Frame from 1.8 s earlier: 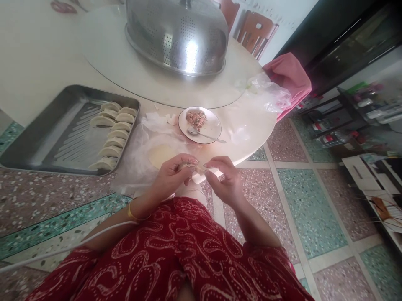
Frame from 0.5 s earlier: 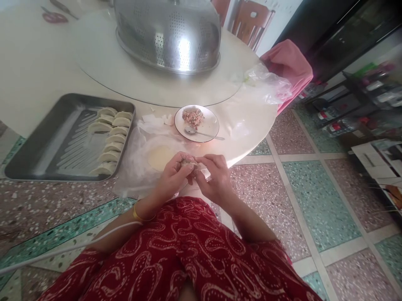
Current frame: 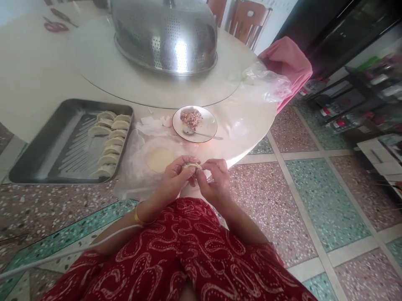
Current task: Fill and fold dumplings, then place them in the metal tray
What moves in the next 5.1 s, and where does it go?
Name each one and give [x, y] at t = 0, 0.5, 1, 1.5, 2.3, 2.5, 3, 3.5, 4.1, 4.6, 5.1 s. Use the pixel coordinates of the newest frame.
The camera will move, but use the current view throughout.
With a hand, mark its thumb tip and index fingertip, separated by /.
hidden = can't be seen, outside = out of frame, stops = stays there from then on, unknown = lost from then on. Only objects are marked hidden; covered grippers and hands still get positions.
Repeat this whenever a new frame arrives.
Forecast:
folded dumpling: [192, 166] [194, 167] [208, 179] [212, 187] [216, 186] [216, 186] [217, 184] stops
left hand: [196, 167]/[195, 165] [198, 167]/[197, 166] [209, 182]/[212, 182] [218, 188]/[214, 187] [220, 185]/[219, 185] [221, 186]/[219, 187] [221, 186]/[222, 179] [216, 181]/[215, 182] [214, 182]/[211, 176] [209, 180]/[208, 182] [212, 181]/[212, 182]
right hand: [199, 169]/[197, 170] [203, 170]/[199, 169] [219, 154]/[198, 149] [220, 156]/[199, 150] [227, 155]/[205, 150] [223, 157]/[206, 151] [227, 157]/[210, 151] [226, 158]/[209, 152] [230, 159]/[212, 151] stops

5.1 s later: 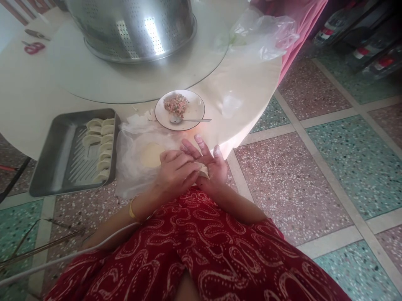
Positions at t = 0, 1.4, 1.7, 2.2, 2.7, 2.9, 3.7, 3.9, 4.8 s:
folded dumpling: [202, 170] [192, 170] [191, 169] [191, 168] [190, 168] [190, 168] [187, 171] [188, 171] [189, 176]
left hand: [199, 168]/[199, 170] [186, 169]/[187, 167] [186, 168]/[185, 168] [180, 169]/[181, 167] [178, 169]/[177, 171] [179, 170]/[177, 171] [180, 170]/[180, 173] [180, 172]/[182, 170] [186, 175]/[188, 173]
right hand: [216, 144]/[196, 137] [208, 146]/[190, 141] [208, 147]/[190, 141] [211, 146]/[193, 140] [210, 145]/[191, 139] [209, 144]/[190, 138] [204, 147]/[185, 142] [202, 148]/[185, 142] [199, 150]/[180, 147]

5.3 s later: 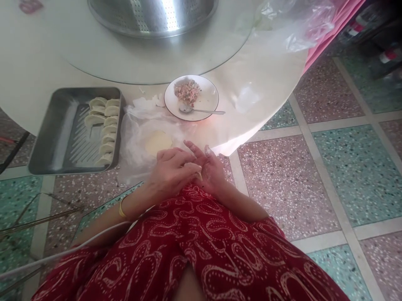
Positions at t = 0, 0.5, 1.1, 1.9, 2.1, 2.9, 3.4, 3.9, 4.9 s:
left hand: [198, 173]/[200, 171] [200, 175]/[196, 178] [205, 181]/[199, 183] unknown
right hand: [203, 146]/[184, 141] [199, 149]/[182, 145] [199, 148]/[182, 145] [201, 147]/[183, 145] [202, 147]/[184, 144] [198, 148]/[181, 147] [197, 148]/[181, 149] [200, 149]/[181, 147] [205, 143]/[185, 140]

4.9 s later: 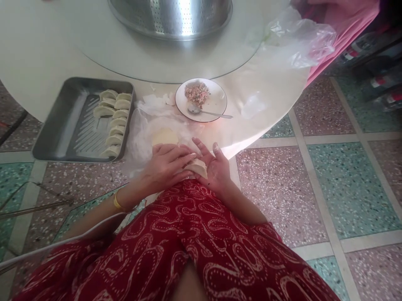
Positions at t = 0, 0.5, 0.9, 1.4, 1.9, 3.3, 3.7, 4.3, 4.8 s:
folded dumpling: [198, 168] [197, 170] [181, 173] [88, 123] [103, 123] [98, 122] stops
thin translucent plastic wrapper bag: [152, 138] [152, 138] [152, 138] [152, 138] [152, 138] [152, 138] [152, 138] [170, 155] [169, 157]
left hand: [193, 172]/[195, 159] [194, 173]/[201, 160] [179, 171]/[189, 166] [90, 125]/[98, 118] [104, 124]/[111, 123] [88, 122]/[88, 119] [128, 156]/[138, 158] [167, 153]/[167, 152] [165, 151]/[163, 153]
right hand: [212, 144]/[193, 139] [207, 144]/[189, 138] [190, 139]/[172, 137] [201, 131]/[190, 121] [204, 137]/[201, 126] [201, 140]/[200, 128] [182, 154]/[173, 146] [181, 166]/[179, 164] [180, 158]/[178, 154]

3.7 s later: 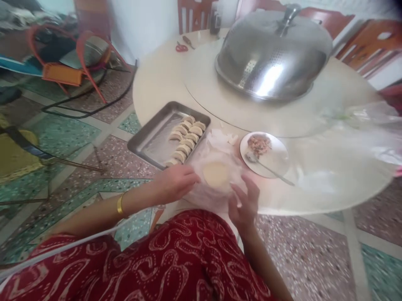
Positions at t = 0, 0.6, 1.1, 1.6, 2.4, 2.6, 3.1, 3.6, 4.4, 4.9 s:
round dumpling wrapper: [216, 174] [216, 174] [219, 173] [220, 178] [215, 181] [216, 181] [220, 181] [220, 182] [220, 185] [226, 170]
thin translucent plastic wrapper bag: [211, 178] [214, 187] [213, 189] [211, 191] [209, 186] [210, 186] [211, 180] [210, 183] [209, 190] [212, 186]
left hand: [192, 177]/[196, 181] [214, 184]/[213, 182] [213, 181]/[209, 181] [217, 170]/[213, 169] [216, 169]/[213, 170] [217, 170]/[214, 172] [222, 164]/[217, 169] [222, 168]/[216, 171] [220, 172]/[224, 164] [224, 161]/[226, 159]
right hand: [232, 195]/[229, 185] [219, 202]/[217, 198] [223, 194]/[222, 189] [224, 196]/[221, 197] [221, 175]/[224, 167] [222, 172]/[223, 169] [230, 170]/[230, 170] [230, 171]/[231, 168] [225, 179]/[223, 182] [229, 175]/[230, 180]

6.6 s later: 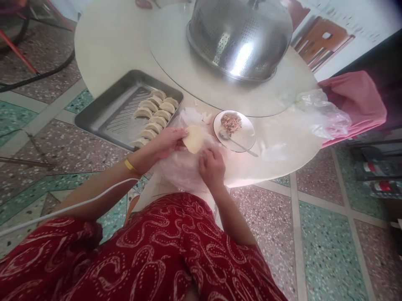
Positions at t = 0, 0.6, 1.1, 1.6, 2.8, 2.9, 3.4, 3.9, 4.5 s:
round dumpling wrapper: [194, 139] [198, 137] [203, 134] [188, 122] [221, 165] [221, 165] [213, 162] [205, 159] [199, 158]
thin translucent plastic wrapper bag: [187, 165] [182, 163] [177, 158] [184, 155] [185, 140] stops
left hand: [192, 134]/[190, 136] [200, 131]/[199, 133] [206, 127]/[205, 132] [190, 111]/[186, 118] [216, 181]/[210, 180] [216, 182]/[210, 180] [206, 169]/[201, 173] [199, 151]/[201, 153] [193, 153]/[195, 154]
right hand: [203, 157]/[200, 152] [200, 160]/[191, 155] [196, 161]/[189, 157] [207, 155]/[202, 150] [247, 157]/[225, 143] [245, 156]/[223, 143] [233, 153]/[214, 146] [211, 162]/[210, 155] [203, 161]/[207, 151]

